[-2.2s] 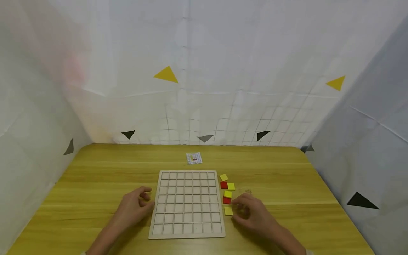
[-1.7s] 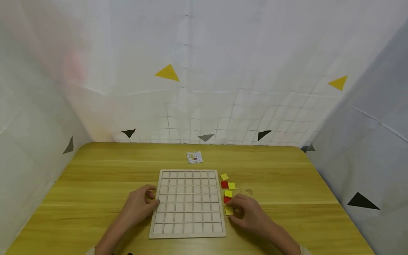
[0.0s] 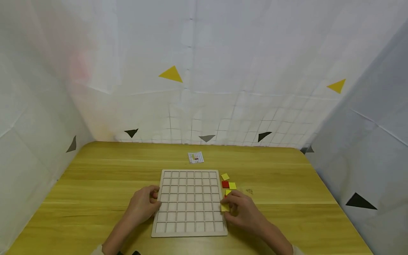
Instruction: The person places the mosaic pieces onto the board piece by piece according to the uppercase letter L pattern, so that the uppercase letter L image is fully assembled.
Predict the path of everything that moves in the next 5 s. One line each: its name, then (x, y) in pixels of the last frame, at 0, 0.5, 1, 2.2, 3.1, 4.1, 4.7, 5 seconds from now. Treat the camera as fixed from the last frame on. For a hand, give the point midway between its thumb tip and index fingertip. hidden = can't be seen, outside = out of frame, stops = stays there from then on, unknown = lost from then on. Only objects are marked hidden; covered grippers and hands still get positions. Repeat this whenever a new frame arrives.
yellow square mosaic tile: (225, 208) (214, 204) (207, 198) (198, 191) (190, 188) (183, 183) stops
right hand: (228, 210) (218, 206) (210, 198) (200, 192) (192, 189) (186, 184) stops

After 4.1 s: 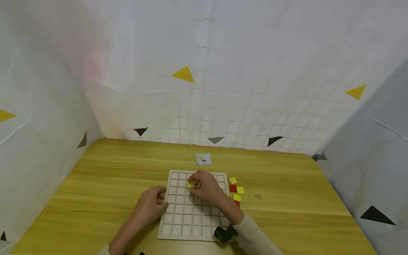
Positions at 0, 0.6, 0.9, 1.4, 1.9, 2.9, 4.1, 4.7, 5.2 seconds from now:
right hand: (194, 186) (193, 183) (193, 183) (193, 183) (193, 182) (213, 187) (236, 194) (242, 199) (239, 200)

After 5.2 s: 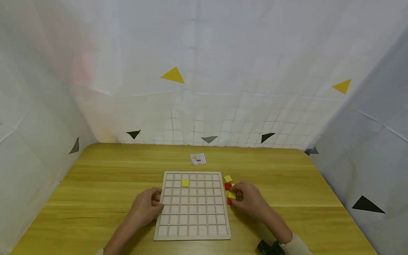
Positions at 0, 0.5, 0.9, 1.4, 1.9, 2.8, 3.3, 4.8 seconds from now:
yellow square mosaic tile: (232, 195) (233, 195) (232, 194) (229, 192) (224, 193) (214, 192) (210, 192) (195, 192)
right hand: (234, 197) (234, 197) (236, 196) (232, 194) (227, 194) (216, 194) (212, 194) (197, 194)

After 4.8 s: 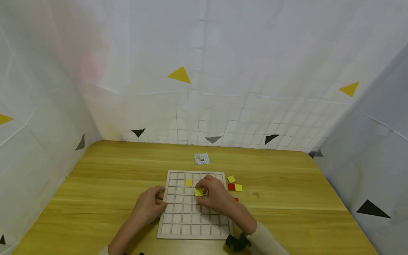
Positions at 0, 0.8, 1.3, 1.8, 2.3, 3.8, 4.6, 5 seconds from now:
yellow square mosaic tile: (199, 192) (191, 191) stops
right hand: (201, 194) (193, 193) (190, 191) (190, 191) (197, 191) (234, 189) (240, 189) (240, 189)

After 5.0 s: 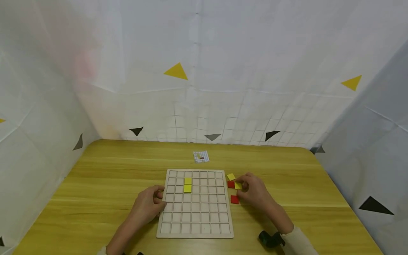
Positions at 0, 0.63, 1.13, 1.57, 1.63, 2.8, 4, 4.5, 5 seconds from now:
yellow square mosaic tile: (238, 186) (240, 186) (242, 186) (241, 186) (240, 186) (228, 188) (215, 190) (208, 191) (203, 192)
right hand: (240, 187) (243, 188) (244, 188) (243, 188) (243, 188) (231, 189) (217, 191) (211, 192) (205, 194)

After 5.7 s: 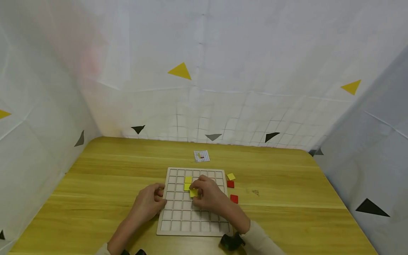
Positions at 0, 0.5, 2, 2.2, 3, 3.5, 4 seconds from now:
right hand: (196, 195) (191, 197) (194, 195) (198, 192) (219, 183) (230, 180) (236, 178)

